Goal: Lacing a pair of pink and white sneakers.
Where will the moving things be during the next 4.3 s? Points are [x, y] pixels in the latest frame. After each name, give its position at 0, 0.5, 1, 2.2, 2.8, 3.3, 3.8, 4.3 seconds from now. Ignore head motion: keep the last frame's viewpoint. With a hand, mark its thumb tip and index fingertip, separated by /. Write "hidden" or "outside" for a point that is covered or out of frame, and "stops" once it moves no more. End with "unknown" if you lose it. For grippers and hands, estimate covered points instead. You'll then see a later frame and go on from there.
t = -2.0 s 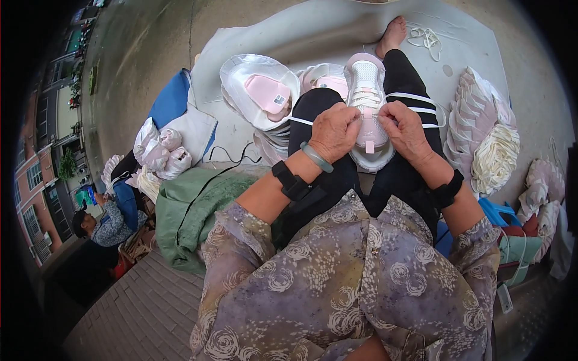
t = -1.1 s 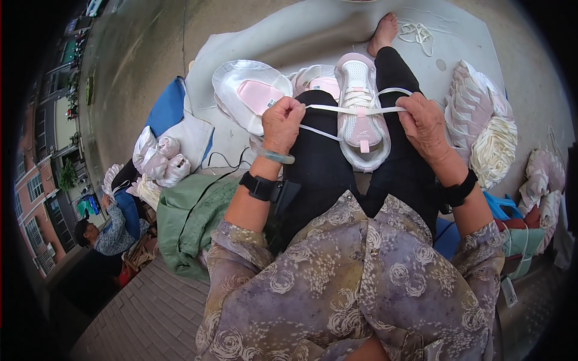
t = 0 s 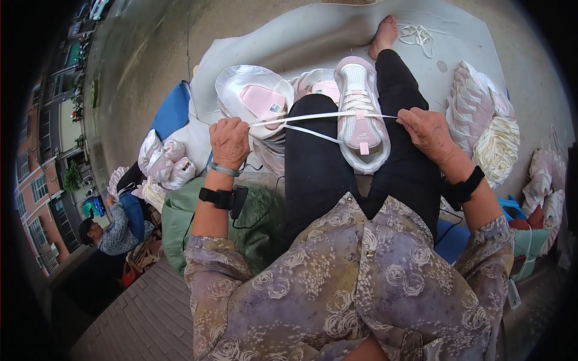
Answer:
left hand: [246, 129]/[245, 128] [229, 149]/[228, 147] [234, 139]/[238, 148] [337, 115]/[337, 119] [343, 115]/[339, 122] [353, 129]/[339, 117] [345, 128]/[340, 126] [350, 132]/[347, 125]
right hand: [401, 120]/[406, 119] [461, 121]/[460, 115] [473, 118]/[469, 124] [379, 119]/[386, 119] [384, 120]/[392, 122] [369, 124]/[370, 121] [352, 124]/[352, 121] [430, 143]/[430, 143]

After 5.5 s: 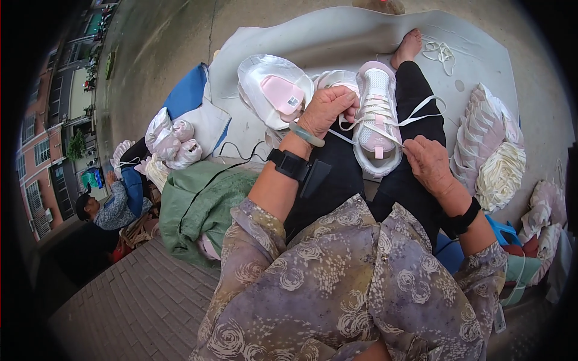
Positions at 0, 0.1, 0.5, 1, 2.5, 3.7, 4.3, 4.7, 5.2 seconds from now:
white shoelace: [377, 112] [377, 113] [377, 112] [377, 112] [388, 115] [376, 113] [376, 118] stops
left hand: [353, 98]/[359, 107] [355, 99]/[358, 104] [333, 113]/[335, 104] [335, 96]/[340, 95] [385, 130]/[382, 127] [248, 158]/[246, 159] [223, 160]/[231, 161] [229, 161]/[231, 167] [256, 149]/[257, 141]
right hand: [409, 152]/[409, 148] [408, 152]/[408, 148] [409, 150]/[408, 146] [407, 147]/[409, 144] [397, 143]/[404, 131] [395, 147]/[395, 128] [404, 150]/[405, 140] [412, 148]/[413, 145] [434, 157]/[435, 150]

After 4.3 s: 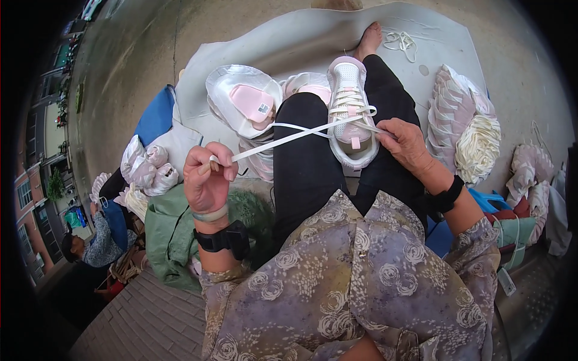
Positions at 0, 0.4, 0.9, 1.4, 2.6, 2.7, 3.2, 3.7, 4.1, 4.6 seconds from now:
left hand: [203, 170]/[210, 170] [208, 174]/[211, 181] [234, 159]/[233, 151] [219, 150]/[216, 152] [323, 115]/[322, 121] [322, 116]/[322, 121] [322, 115]/[324, 118] [321, 113]/[323, 119] [323, 112]/[324, 115] [328, 113]/[329, 115]
right hand: [380, 137]/[380, 127] [388, 133]/[388, 130] [411, 139]/[410, 131] [475, 135]/[472, 127] [381, 115]/[379, 113] [380, 117]/[380, 115] [379, 117]/[381, 115] [381, 117]/[381, 116] [377, 121]/[378, 119] [381, 124]/[388, 120]

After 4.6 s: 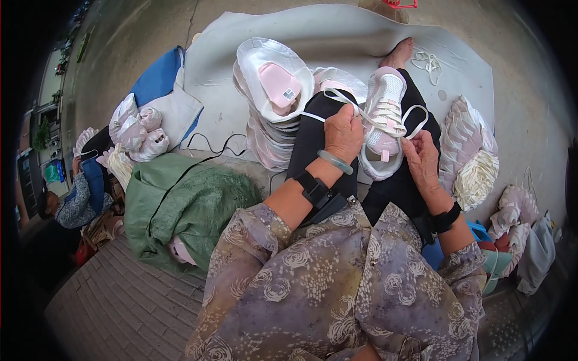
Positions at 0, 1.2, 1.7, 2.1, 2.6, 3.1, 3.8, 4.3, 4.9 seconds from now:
pink and white sneaker upper: [384, 125] [387, 123] [385, 122] [384, 119] [383, 124] [380, 122] [379, 120] [375, 119] [373, 121]
left hand: [356, 115]/[356, 117] [367, 125]/[365, 121] [371, 141]/[364, 127] [364, 135]/[361, 128] [363, 133]/[364, 125] [354, 109]/[351, 103] [388, 142]/[391, 136] [386, 142]/[384, 139] [286, 146]/[286, 145]
right hand: [404, 139]/[410, 137] [407, 146]/[416, 140] [393, 141]/[395, 135] [370, 134]/[367, 133] [436, 168]/[435, 174] [419, 157]/[428, 142] [395, 154]/[401, 136] [395, 148]/[394, 137] [398, 152]/[401, 131]

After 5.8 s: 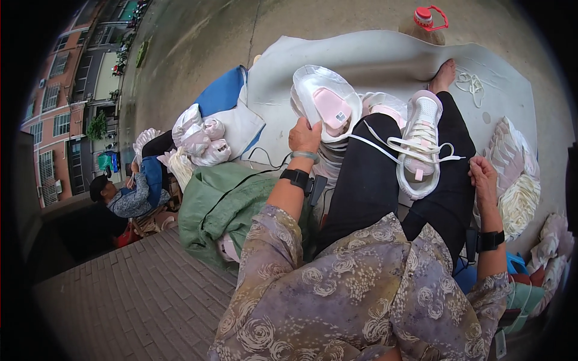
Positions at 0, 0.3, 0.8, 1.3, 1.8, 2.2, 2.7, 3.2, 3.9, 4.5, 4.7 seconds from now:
pink and white sneaker upper: [420, 144] [420, 144] [420, 144] [420, 144] [419, 143] [428, 172] hidden hidden hidden hidden hidden
pink and white sneaker upper: [327, 104] [327, 103] [329, 98] [353, 118] [361, 127] [409, 149] [419, 147] [417, 139] [416, 145] stops
left hand: [322, 124]/[309, 130] [316, 121]/[307, 127] [311, 118]/[305, 129] [327, 125]/[315, 138] [325, 160]/[335, 147] [391, 207]/[394, 191] [429, 184]/[421, 179] [432, 190]/[433, 175] [396, 164]/[389, 160] [377, 146]/[381, 141] [374, 141]/[376, 139]
right hand: [471, 161]/[469, 161] [472, 162]/[470, 161] [472, 164]/[470, 161] [448, 184]/[454, 177] [437, 174]/[443, 170] [438, 162]/[443, 165] [445, 164]/[446, 165] [437, 168]/[444, 163] [432, 175]/[439, 177] [501, 198]/[502, 197] [499, 207]/[501, 206]

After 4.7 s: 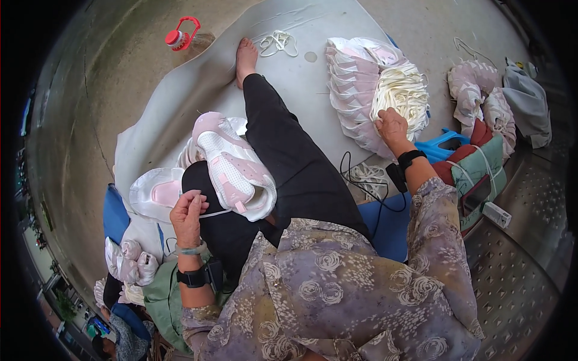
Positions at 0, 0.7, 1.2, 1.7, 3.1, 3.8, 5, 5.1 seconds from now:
white shoelace: [383, 113] [358, 103] [276, 169] [238, 170] [224, 157] stops
left hand: [197, 196]/[199, 191] [202, 198]/[205, 181] [235, 218]/[242, 214] [227, 181]/[227, 180] [223, 162]/[214, 161] [222, 160]/[213, 160] [227, 170]/[214, 160] [227, 170]/[214, 161]
right hand: [379, 121]/[380, 119] [336, 123]/[339, 123] [336, 125]/[340, 126] [256, 163]/[250, 151] [239, 153]/[236, 150] [235, 151]/[236, 149] stops

